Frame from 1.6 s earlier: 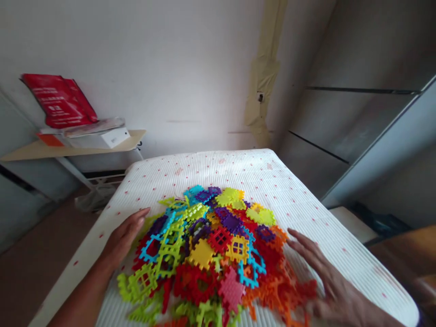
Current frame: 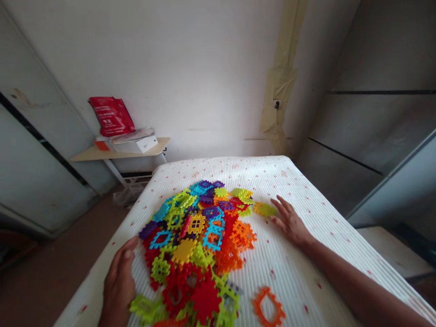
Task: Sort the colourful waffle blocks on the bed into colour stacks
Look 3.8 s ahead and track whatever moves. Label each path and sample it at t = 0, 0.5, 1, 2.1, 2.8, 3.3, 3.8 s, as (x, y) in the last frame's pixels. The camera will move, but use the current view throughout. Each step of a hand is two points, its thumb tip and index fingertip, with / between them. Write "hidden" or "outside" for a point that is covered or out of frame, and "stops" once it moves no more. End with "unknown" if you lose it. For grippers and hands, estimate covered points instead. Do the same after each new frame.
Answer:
orange ring waffle block: (269, 308) (269, 308) (268, 311) (240, 259) stops
left hand: (129, 252)/(136, 240) (140, 235)/(143, 229) (131, 240)/(135, 231) (129, 239)/(135, 234) (132, 239)/(135, 234) (124, 245)/(126, 238) unknown
right hand: (270, 219)/(267, 202) (233, 201)/(233, 193) (265, 299)/(251, 248) (247, 245)/(240, 225) (260, 217)/(257, 214) (261, 218)/(257, 216) (228, 194)/(225, 189)

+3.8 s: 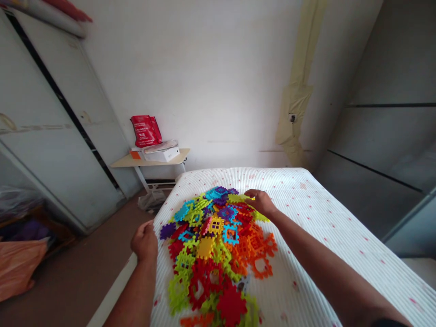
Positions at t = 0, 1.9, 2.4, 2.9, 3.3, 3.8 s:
lime green square waffle block: (238, 199) (298, 202) (298, 204) (295, 204) (279, 222) hidden
right hand: (247, 200)/(245, 196) (296, 204)/(300, 202) (298, 207)/(302, 203) (295, 208)/(299, 204) (277, 223)/(277, 219) (238, 209)/(236, 210)

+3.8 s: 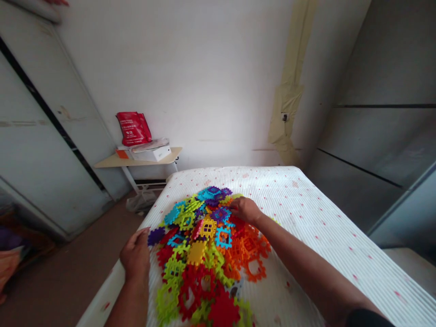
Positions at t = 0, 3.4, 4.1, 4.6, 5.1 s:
right hand: (231, 211)/(229, 212) (290, 188)/(294, 184) (286, 206)/(282, 204) (278, 208)/(273, 206) (266, 208)/(261, 208)

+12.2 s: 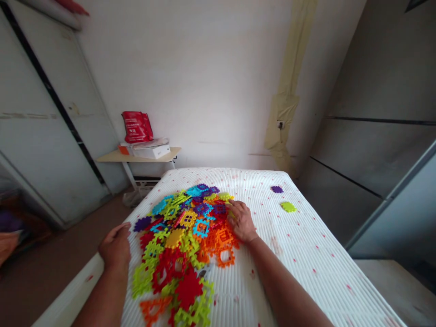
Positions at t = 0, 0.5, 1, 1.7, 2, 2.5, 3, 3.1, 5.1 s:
lime green square waffle block: (232, 216) (231, 217) (231, 220) (233, 220) (237, 217) (238, 218) (235, 215) (233, 212) (282, 200)
red window waffle block: hidden hidden hidden hidden hidden hidden (197, 209) (216, 209) (247, 212)
left hand: (129, 225)/(128, 225) (128, 225)/(126, 225) (130, 225)/(130, 223) (128, 225)/(130, 223) (153, 224)/(154, 221) (173, 224)/(176, 219) (192, 213)/(192, 209) (202, 216)/(205, 211) unknown
right hand: (229, 218)/(223, 207) (222, 224)/(219, 217) (226, 222)/(225, 222) (226, 224)/(224, 220) (235, 218)/(231, 215) (236, 217)/(232, 216) (237, 212)/(235, 211) (237, 211)/(234, 207) (282, 204)/(286, 202)

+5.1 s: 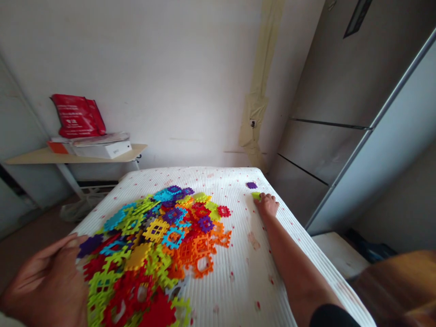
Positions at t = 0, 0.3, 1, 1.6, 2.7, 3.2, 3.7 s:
solid red waffle block: (159, 312) (159, 312) (159, 312) (159, 312) (247, 196) (263, 207) (263, 204)
right hand: (257, 199)/(260, 197) (256, 197)/(259, 196) (254, 202)/(252, 202) (222, 218)/(220, 217) (246, 205)/(242, 196) (259, 209)/(262, 204) (262, 208)/(263, 205)

